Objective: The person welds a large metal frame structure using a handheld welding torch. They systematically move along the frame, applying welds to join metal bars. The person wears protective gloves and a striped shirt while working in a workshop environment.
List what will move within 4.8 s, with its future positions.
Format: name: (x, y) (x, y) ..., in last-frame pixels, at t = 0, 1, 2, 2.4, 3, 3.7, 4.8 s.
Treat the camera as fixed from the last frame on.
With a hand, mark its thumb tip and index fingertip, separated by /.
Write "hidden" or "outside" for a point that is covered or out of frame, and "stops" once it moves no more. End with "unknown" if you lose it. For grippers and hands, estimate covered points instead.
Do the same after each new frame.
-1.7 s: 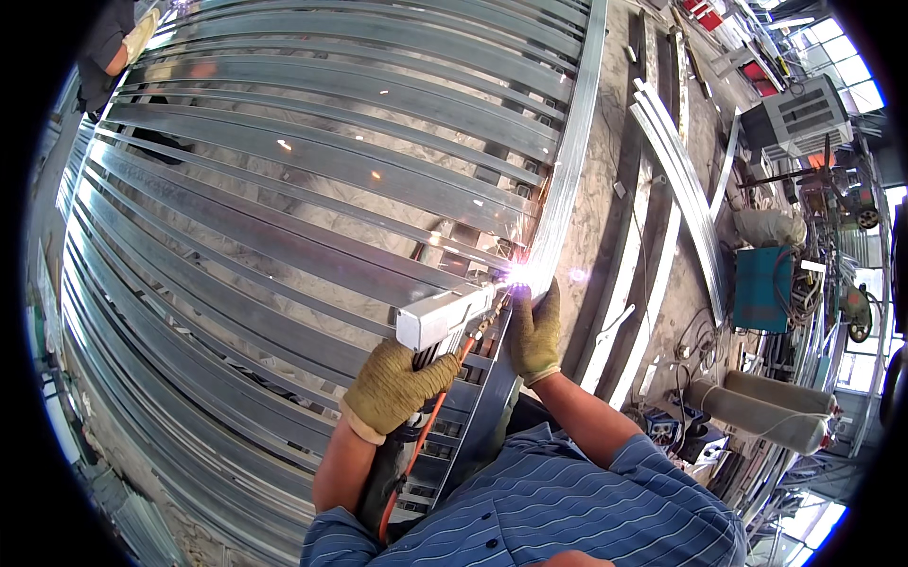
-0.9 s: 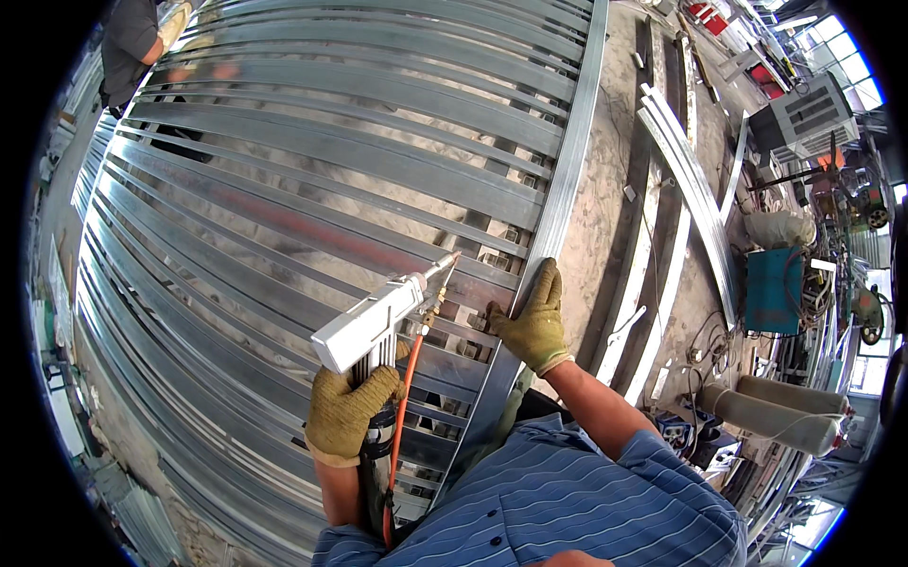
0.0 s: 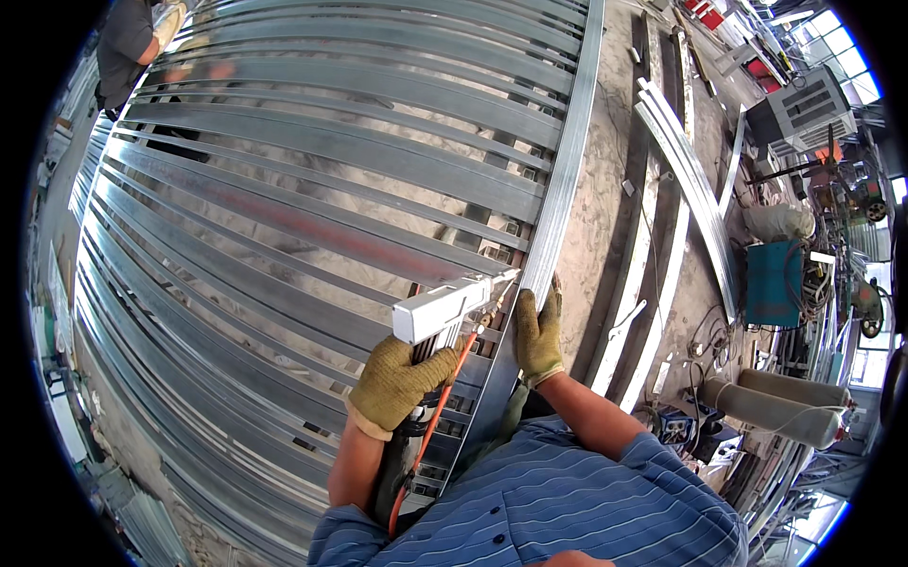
silver handheld welding torch with orange hose: (445, 309) (453, 309) (455, 313) (453, 315) (451, 316) (448, 324) (445, 335)
left hand: (450, 360)/(452, 330) (464, 354)/(460, 330) (467, 357)/(461, 336) (464, 361)/(458, 340) (463, 362)/(460, 330) (462, 371)/(455, 335) (457, 382)/(450, 355)

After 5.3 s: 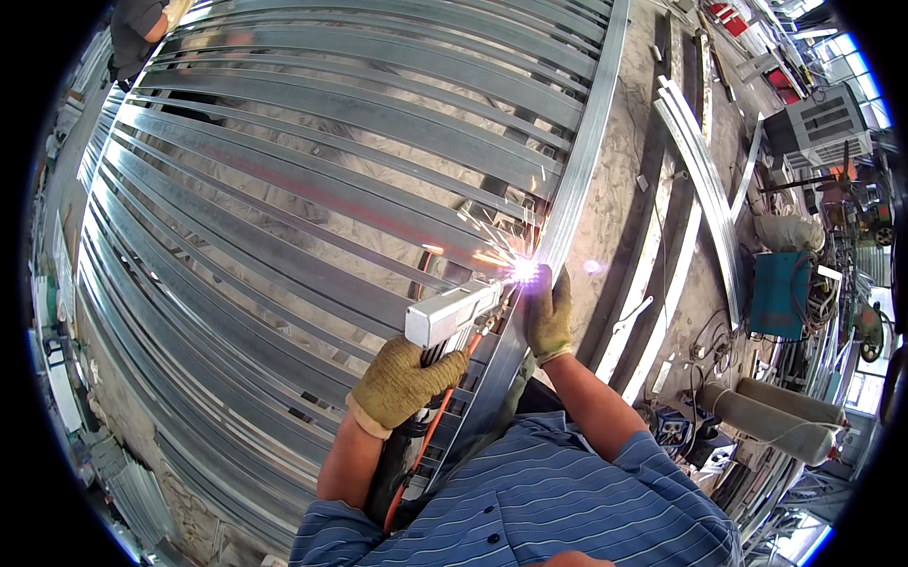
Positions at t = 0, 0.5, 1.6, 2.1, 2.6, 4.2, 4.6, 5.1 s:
silver handheld welding torch with orange hose: (454, 313) (451, 318) (446, 329) (417, 353) (364, 369) (435, 345) stops
left hand: (466, 362)/(461, 334) (462, 366)/(456, 340) (458, 376)/(452, 346) (426, 407)/(419, 355) (382, 421)/(375, 381) (437, 392)/(439, 370) (442, 393)/(444, 369) (444, 395)/(444, 370)
right hand: (541, 274)/(542, 257) (541, 274)/(538, 261) (544, 269)/(541, 256) (541, 268)/(544, 253) (496, 304)/(555, 264) (539, 282)/(546, 272) (539, 282)/(546, 273) (540, 280)/(537, 276)

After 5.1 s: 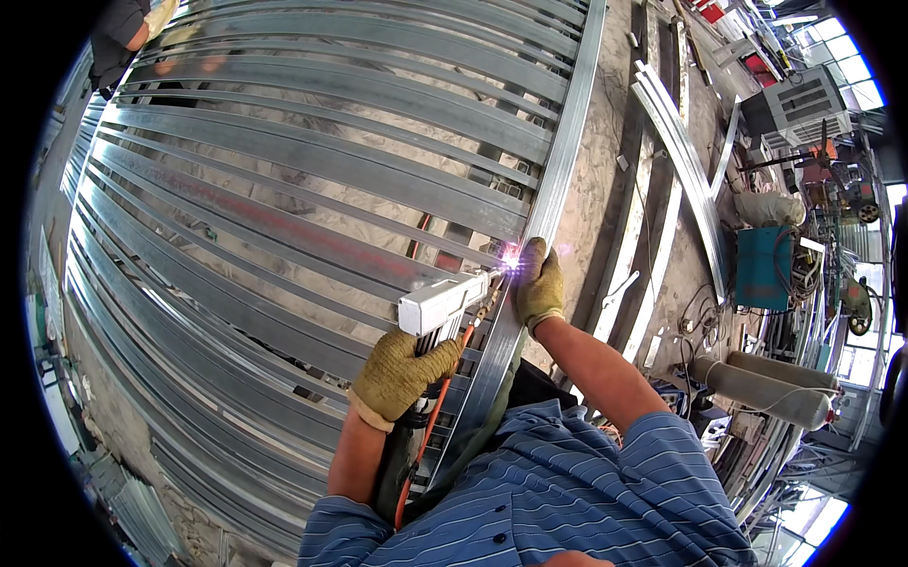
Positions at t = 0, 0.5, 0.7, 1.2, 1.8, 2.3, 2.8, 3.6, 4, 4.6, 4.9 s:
silver handheld welding torch with orange hose: (444, 305) (445, 305) (446, 306) (447, 308) (444, 312) (444, 316) (422, 333) (355, 349) (405, 349) (430, 337) (434, 332)
left hand: (456, 349)/(453, 326) (457, 350)/(454, 326) (456, 352)/(453, 331) (457, 353)/(452, 329) (454, 358)/(451, 328) (456, 361)/(449, 328) (442, 380)/(433, 338) (377, 397)/(374, 364) (420, 399)/(420, 364) (446, 379)/(448, 361) (448, 373)/(448, 359)
right hand: (537, 241)/(532, 241) (536, 241)/(529, 245) (534, 243)/(532, 245) (535, 241)/(532, 244) (535, 242)/(528, 249) (534, 241)/(529, 245) (536, 241)/(534, 240) (476, 323)/(534, 277) stops

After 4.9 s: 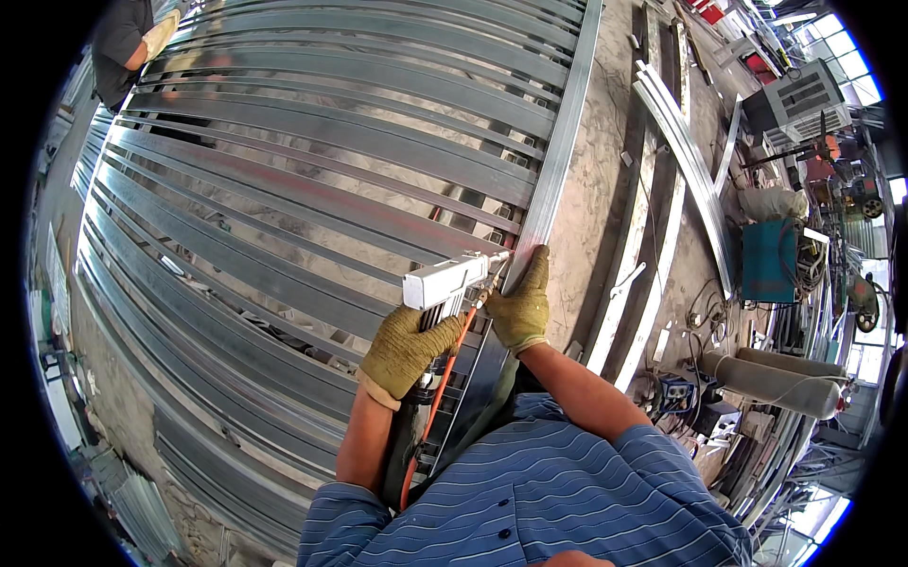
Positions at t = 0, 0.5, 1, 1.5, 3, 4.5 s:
silver handheld welding torch with orange hose: (448, 282) (451, 282) (452, 284) (452, 286) (450, 299) (448, 302)
left hand: (461, 321)/(462, 310) (464, 323)/(464, 308) (464, 326)/(465, 314) (464, 330)/(464, 312) (464, 339)/(462, 324) (465, 345)/(461, 323)
right hand: (487, 287)/(545, 248) (486, 288)/(545, 249) (485, 288)/(545, 250) (485, 330)/(532, 291) (476, 353)/(525, 306) (473, 374)/(504, 331)

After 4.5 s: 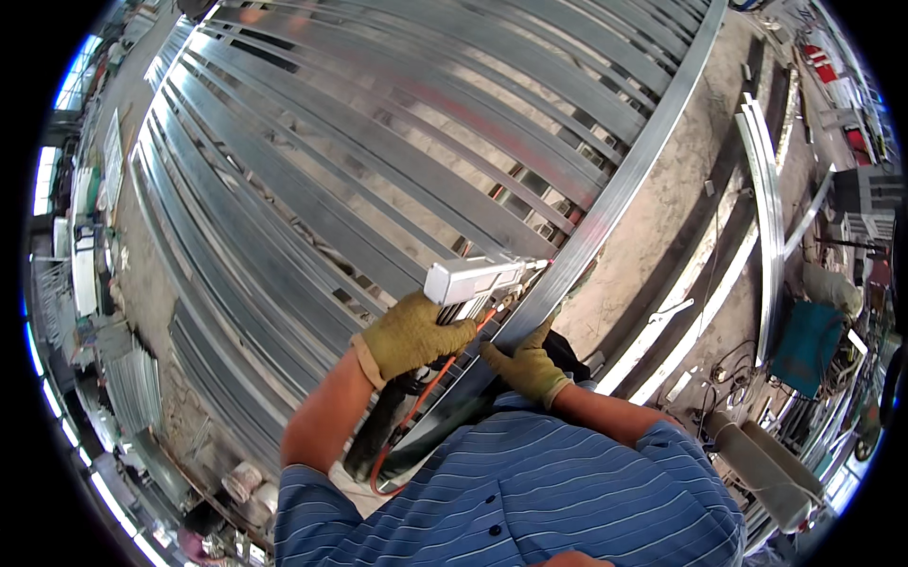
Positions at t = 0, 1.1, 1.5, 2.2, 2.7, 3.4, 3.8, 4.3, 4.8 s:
silver handheld welding torch with orange hose: (475, 281) (469, 286) (466, 287) (462, 292) (459, 298) (454, 303) (453, 307) (452, 312) (451, 317)
left hand: (477, 329)/(482, 304) (470, 328)/(472, 296) (468, 329)/(469, 296) (468, 334)/(467, 299) (464, 338)/(464, 302) (459, 344)/(460, 313) (459, 345)/(460, 313) (458, 350)/(457, 316) (457, 355)/(457, 317)
right hand: (484, 353)/(530, 321) (365, 429)/(349, 417) (364, 429)/(348, 417) (363, 434)/(346, 418) (364, 439)/(345, 425) (362, 443)/(343, 425) (364, 445)/(347, 429) (363, 447)/(345, 431) (364, 448)/(354, 442)

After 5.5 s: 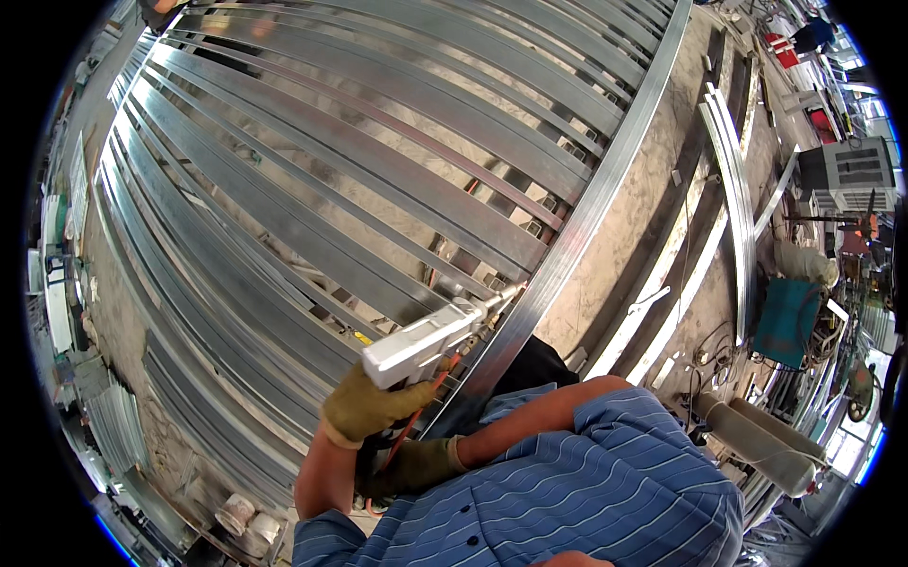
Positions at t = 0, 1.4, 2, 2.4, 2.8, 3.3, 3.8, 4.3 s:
silver handheld welding torch with orange hose: (423, 344) (458, 308) (457, 313) (461, 325) (465, 318) (468, 323) (298, 442) outside
left hand: (445, 392)/(441, 338) (468, 344)/(460, 317) (469, 345)/(459, 321) (478, 359)/(471, 323) (479, 356)/(465, 328) (482, 361)/(468, 329) (333, 477)/(304, 440) outside/(247, 558)
right hand: (367, 491)/(356, 485) (371, 468)/(351, 453) (371, 470)/(352, 455) (392, 490)/(382, 486) (381, 481)/(361, 471) (384, 484)/(359, 470) (417, 503)/(392, 472) (436, 257)/(435, 188)

